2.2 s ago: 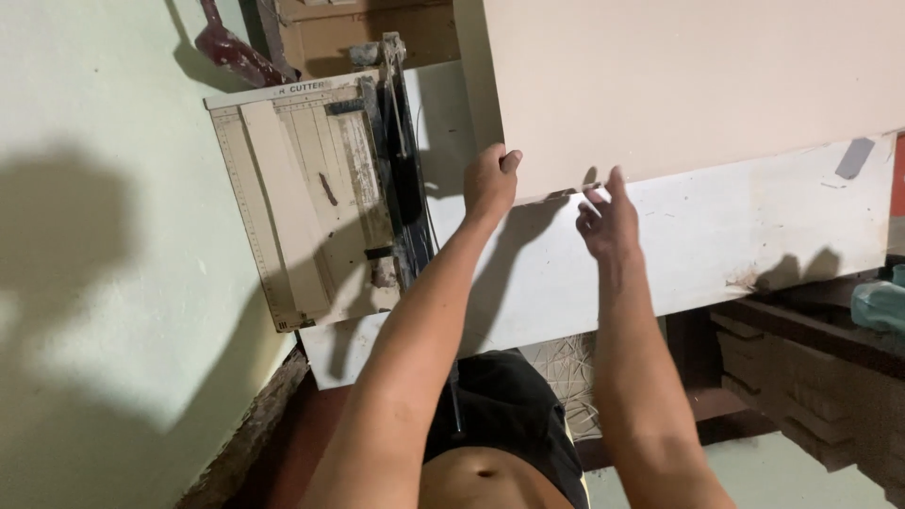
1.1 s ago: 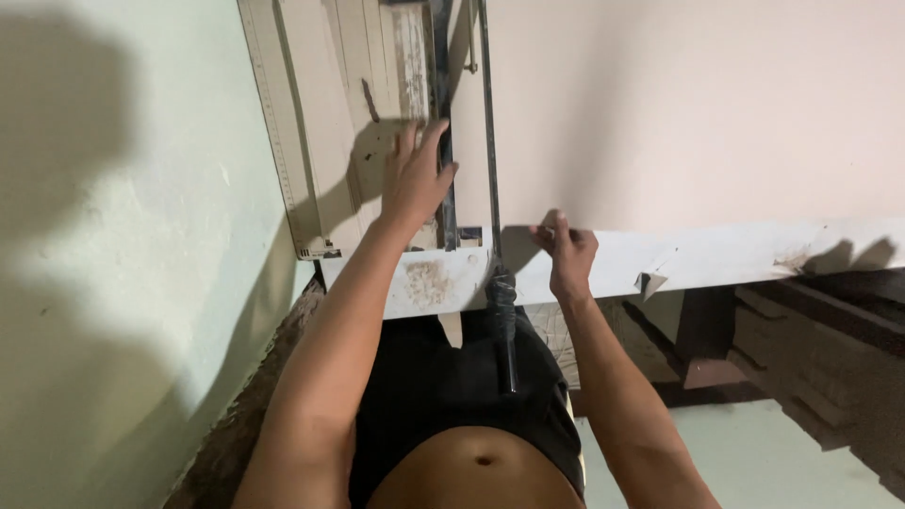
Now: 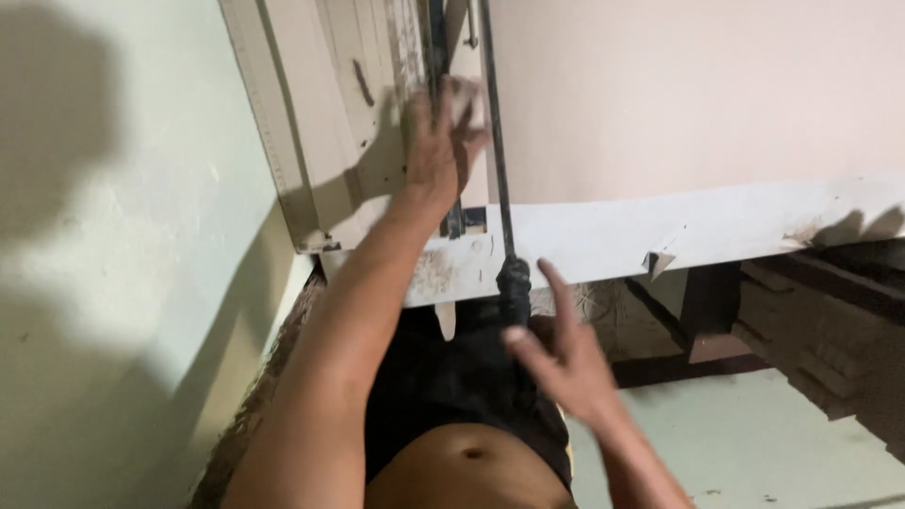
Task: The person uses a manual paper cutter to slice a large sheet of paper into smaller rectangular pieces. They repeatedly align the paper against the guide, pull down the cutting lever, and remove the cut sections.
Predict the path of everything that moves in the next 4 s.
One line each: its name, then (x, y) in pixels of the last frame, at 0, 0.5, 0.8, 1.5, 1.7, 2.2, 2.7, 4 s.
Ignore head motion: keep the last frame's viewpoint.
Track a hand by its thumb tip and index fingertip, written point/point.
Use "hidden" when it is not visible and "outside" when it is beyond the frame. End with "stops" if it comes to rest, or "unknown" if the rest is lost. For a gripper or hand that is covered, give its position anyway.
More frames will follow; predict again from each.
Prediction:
large beige paper sheet: (686, 92) (703, 102) (699, 91) (711, 91) (711, 91) (724, 84) (711, 114) (739, 96)
beige paper strip: (474, 85) (294, 70) (294, 101) (294, 101) (294, 101) (294, 101) hidden hidden
beige paper strip: hidden hidden hidden hidden (466, 88) (319, 86) (315, 100) (313, 99)
left hand: (465, 144)/(485, 105) (367, 179)/(373, 184) (464, 179)/(463, 111) (458, 177)/(460, 97) (484, 186)/(482, 174) (365, 217)/(369, 219) (335, 131)/(274, 100) (468, 203)/(471, 172)
right hand: (504, 325)/(529, 270) (583, 215)/(586, 224) (545, 199)/(538, 210) (484, 306)/(513, 253) (534, 299)/(536, 256) (507, 221)/(499, 211) (584, 223)/(590, 233) (550, 273)/(554, 251)

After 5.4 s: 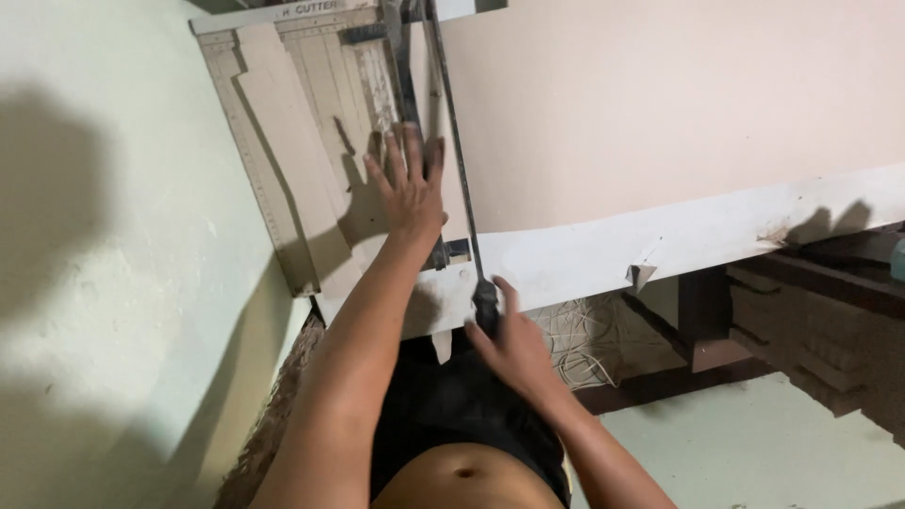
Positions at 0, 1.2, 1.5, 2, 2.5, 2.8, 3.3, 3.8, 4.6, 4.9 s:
large beige paper sheet: (672, 106) (659, 129) (648, 106) (655, 107) (655, 107) (660, 123) (638, 104) (625, 106) (635, 105) (632, 101)
beige paper strip: hidden hidden hidden hidden (432, 148) (309, 159) stops
left hand: (432, 199)/(437, 143) (438, 200)/(431, 155) (445, 216)/(434, 146) (434, 219)/(432, 146) (454, 229)/(440, 237) (377, 240)/(381, 234) (445, 213)/(427, 136) (438, 212)/(426, 138) (452, 216)/(434, 134) (443, 215)/(434, 136)
right hand: (474, 322)/(493, 280) (537, 237)/(541, 240) (530, 219)/(531, 218) (469, 307)/(485, 267) (544, 241)/(542, 237) (562, 236)/(571, 249) (522, 220)/(524, 238) (470, 327)/(496, 269) (544, 215)/(550, 212) (522, 234)/(518, 246)

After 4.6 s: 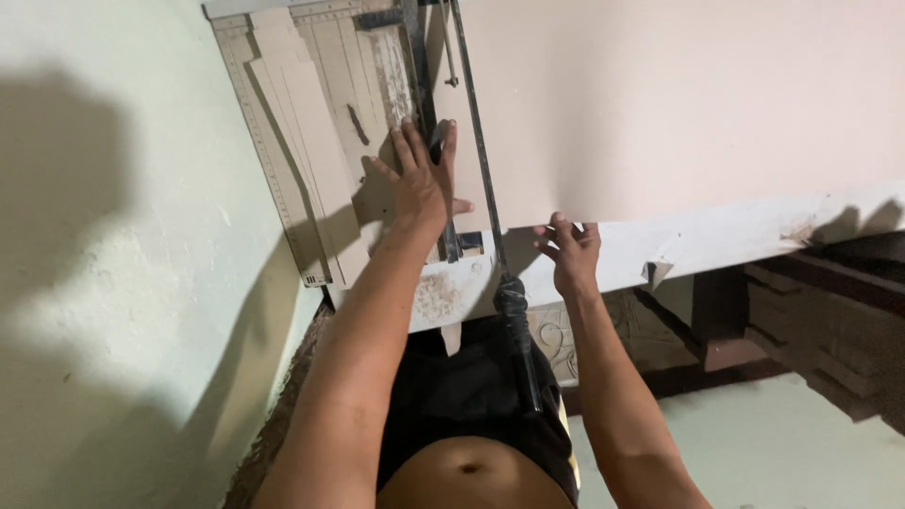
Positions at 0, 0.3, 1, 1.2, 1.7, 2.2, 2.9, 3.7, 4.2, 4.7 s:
beige paper strip: hidden hidden (450, 114) (443, 143) (306, 163) (306, 163) (306, 163) (306, 163) hidden hidden
beige paper strip: hidden hidden hidden hidden hidden hidden hidden (459, 131) (321, 132) (309, 139)
left hand: (463, 211)/(448, 127) (454, 210)/(448, 130) (457, 214)/(480, 161) (476, 231)/(471, 246) (442, 208)/(446, 171) (452, 208)/(444, 132) (453, 204)/(456, 131) (471, 205)/(467, 203) (371, 266)/(368, 261) (348, 193)/(281, 153)
right hand: (557, 213)/(564, 210) (535, 232)/(530, 244) (517, 330)/(531, 270) (563, 228)/(567, 227) (549, 216)/(545, 222) (476, 325)/(520, 269) (488, 340)/(516, 276) (498, 350)/(532, 281) (595, 206)/(593, 215) (554, 213)/(555, 216)

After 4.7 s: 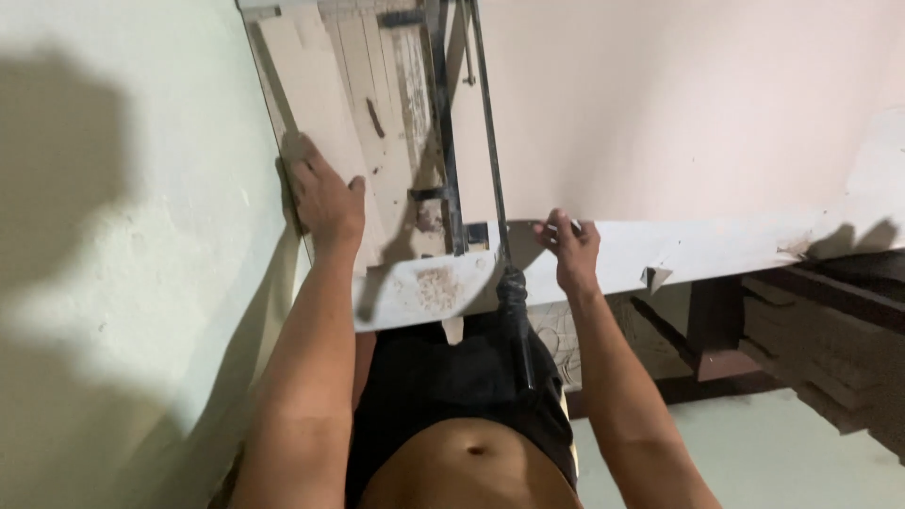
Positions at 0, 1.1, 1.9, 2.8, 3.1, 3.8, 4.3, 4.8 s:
large beige paper sheet: (665, 106) (668, 110) (662, 116) (666, 103) (676, 105) (650, 114) (646, 116) (658, 114)
cutter lever with black handle: (512, 287) (495, 280) (511, 289) (505, 291) (508, 289) (508, 289) (500, 277) (510, 288)
beige paper strip: hidden hidden hidden hidden (457, 124) (364, 127) stops
left hand: (361, 182)/(301, 138) (456, 196)/(461, 123) (437, 206)/(444, 173) (466, 197)/(467, 132) (456, 241)/(450, 247) (468, 200)/(461, 125) (466, 201)/(463, 123) (414, 241)/(413, 248)
right hand: (559, 212)/(560, 216) (493, 304)/(511, 256) (548, 216)/(545, 225) (498, 327)/(530, 268) (589, 209)/(598, 219) (548, 219)/(540, 233) (491, 298)/(510, 258) (598, 216)/(593, 226)

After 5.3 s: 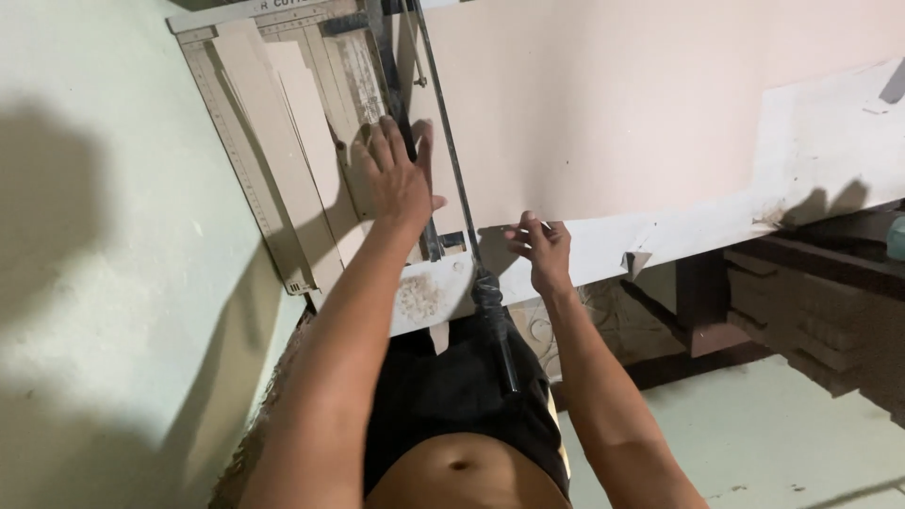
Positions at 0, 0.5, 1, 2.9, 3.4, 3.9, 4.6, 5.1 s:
large beige paper sheet: (594, 102) (589, 100) (589, 100) (742, 126) (663, 90) (604, 133) (583, 112) (583, 112)
cutter lever with black handle: (486, 290) (476, 284) (471, 274) (485, 289) (485, 289) (485, 289) (485, 289) (473, 283)
stack of beige paper strips: hidden hidden hidden (268, 163) (294, 169) (282, 162) stops
left hand: (442, 201)/(427, 129) (426, 195)/(416, 121) (432, 201)/(417, 125) (307, 181)/(257, 174) (332, 232)/(279, 220) (368, 216)/(328, 173) (420, 212)/(414, 127) (429, 211)/(420, 137)
right hand: (527, 209)/(526, 214) (465, 310)/(489, 261) (470, 300)/(485, 258) (897, 56)/(883, 95) (599, 192)/(586, 204) (547, 233)/(551, 235) (508, 241)/(505, 239) (465, 307)/(484, 261)

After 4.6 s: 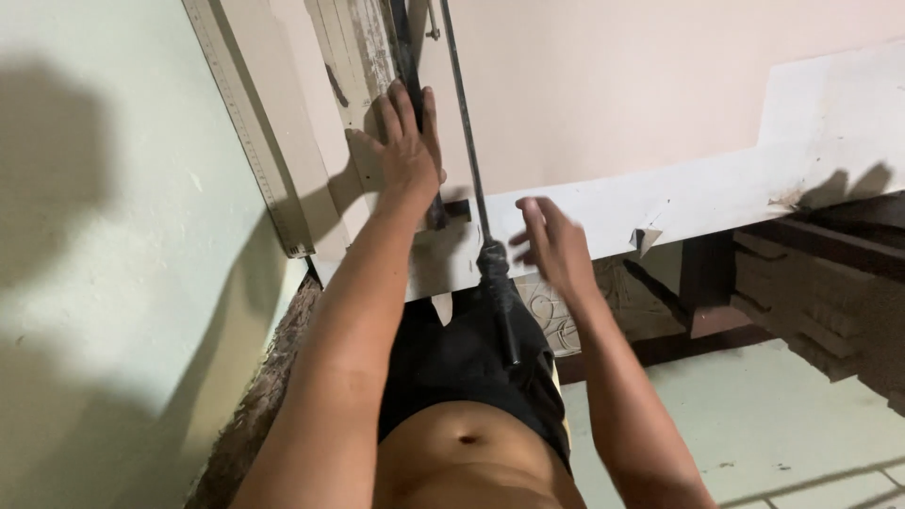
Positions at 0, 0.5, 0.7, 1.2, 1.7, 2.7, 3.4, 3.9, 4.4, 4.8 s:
beige paper strip: hidden hidden (445, 88) (310, 108) (306, 117) (306, 117) hidden hidden hidden hidden
beige paper strip: hidden hidden hidden hidden hidden hidden hidden hidden (439, 95) (323, 101)
left hand: (428, 180)/(425, 88) (438, 179)/(431, 99) (450, 186)/(450, 166) (364, 190)/(376, 182) (450, 187)/(430, 103) (446, 184)/(444, 121) (416, 192)/(426, 148) (445, 178)/(433, 97) (428, 138)/(436, 133) (368, 169)/(359, 141)
right hand: (520, 210)/(517, 209) (471, 278)/(493, 233) (503, 292)/(527, 244) (546, 201)/(550, 209) (535, 183)/(532, 189) (478, 301)/(515, 239) (537, 191)/(535, 194) (468, 300)/(501, 239) (511, 281)/(527, 241) (577, 174)/(580, 184)

